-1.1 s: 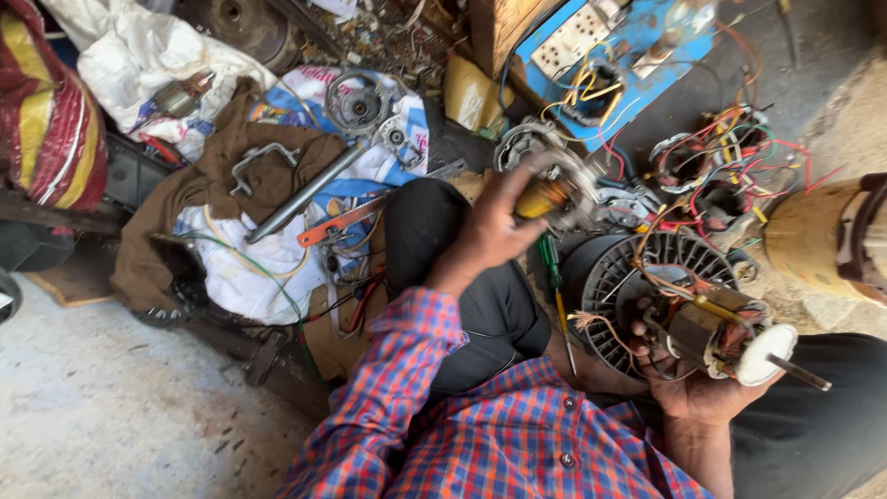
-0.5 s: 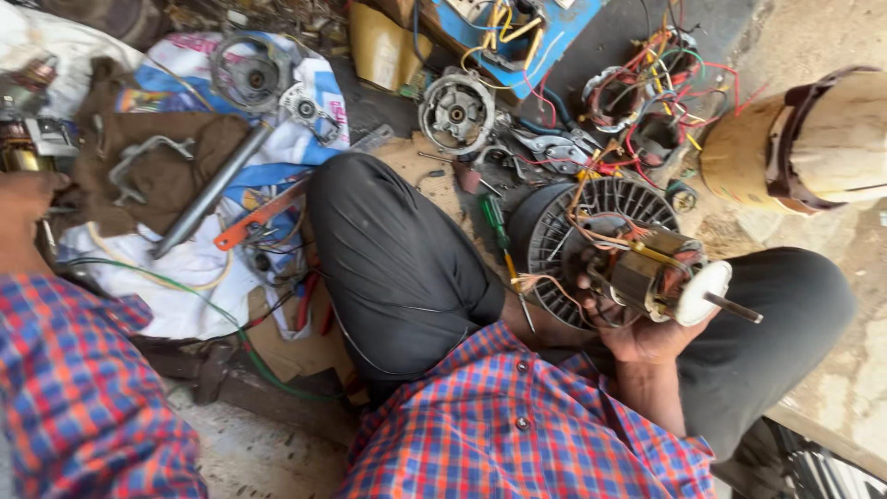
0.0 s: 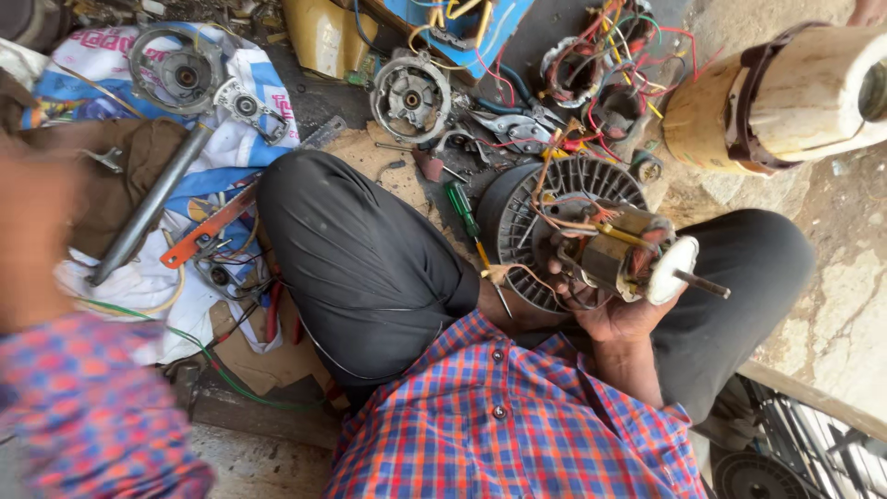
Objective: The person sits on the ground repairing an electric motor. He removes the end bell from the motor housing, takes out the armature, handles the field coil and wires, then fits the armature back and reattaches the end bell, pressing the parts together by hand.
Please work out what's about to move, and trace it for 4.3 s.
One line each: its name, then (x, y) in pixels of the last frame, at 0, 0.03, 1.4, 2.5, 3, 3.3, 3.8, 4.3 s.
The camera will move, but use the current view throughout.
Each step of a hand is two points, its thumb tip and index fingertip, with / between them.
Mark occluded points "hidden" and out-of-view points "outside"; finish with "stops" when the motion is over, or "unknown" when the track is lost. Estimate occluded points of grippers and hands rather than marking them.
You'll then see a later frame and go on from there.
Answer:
motor assembly with white fan: (626, 255) (629, 255) (618, 255) (624, 252) (628, 248) (627, 237) stops
curved metal end bracket: (459, 143) (459, 143) (459, 143) (373, 172) (48, 258) (56, 303) hidden hidden
U-shaped metal bearing bracket: (100, 158) (100, 158) (100, 158) (100, 158) (100, 158) (100, 158) (100, 158) (100, 182)
left hand: (139, 138)/(90, 104) (139, 138)/(90, 104) (447, 157)/(439, 145) (344, 190)/(321, 158) (70, 271)/(28, 245) (91, 308)/(80, 285) (82, 180)/(41, 174) (79, 199)/(64, 191)
right hand: (693, 249)/(602, 217) (693, 247)/(603, 219) (690, 260)/(601, 211) (692, 258)/(626, 216) (679, 243)/(632, 247) (696, 244)/(623, 199) (698, 255)/(636, 207) (684, 239)/(631, 221)

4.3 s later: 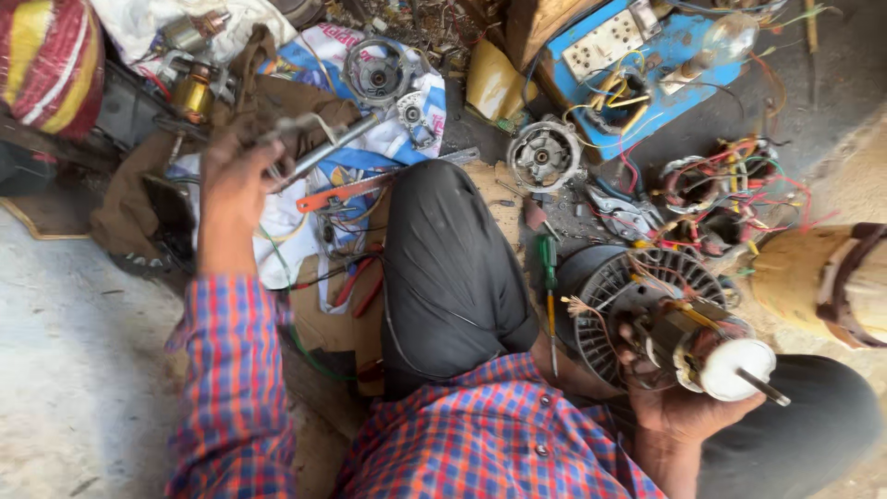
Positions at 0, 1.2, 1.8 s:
motor assembly with white fan: (700, 349) (632, 315) (628, 313)
U-shaped metal bearing bracket: (291, 133) (724, 377) (715, 371)
left hand: (274, 139)/(266, 129) (677, 399)/(675, 382) (668, 396)/(666, 378)
right hand: (760, 368)/(712, 332) (681, 348)/(644, 312) (680, 349)/(645, 311)

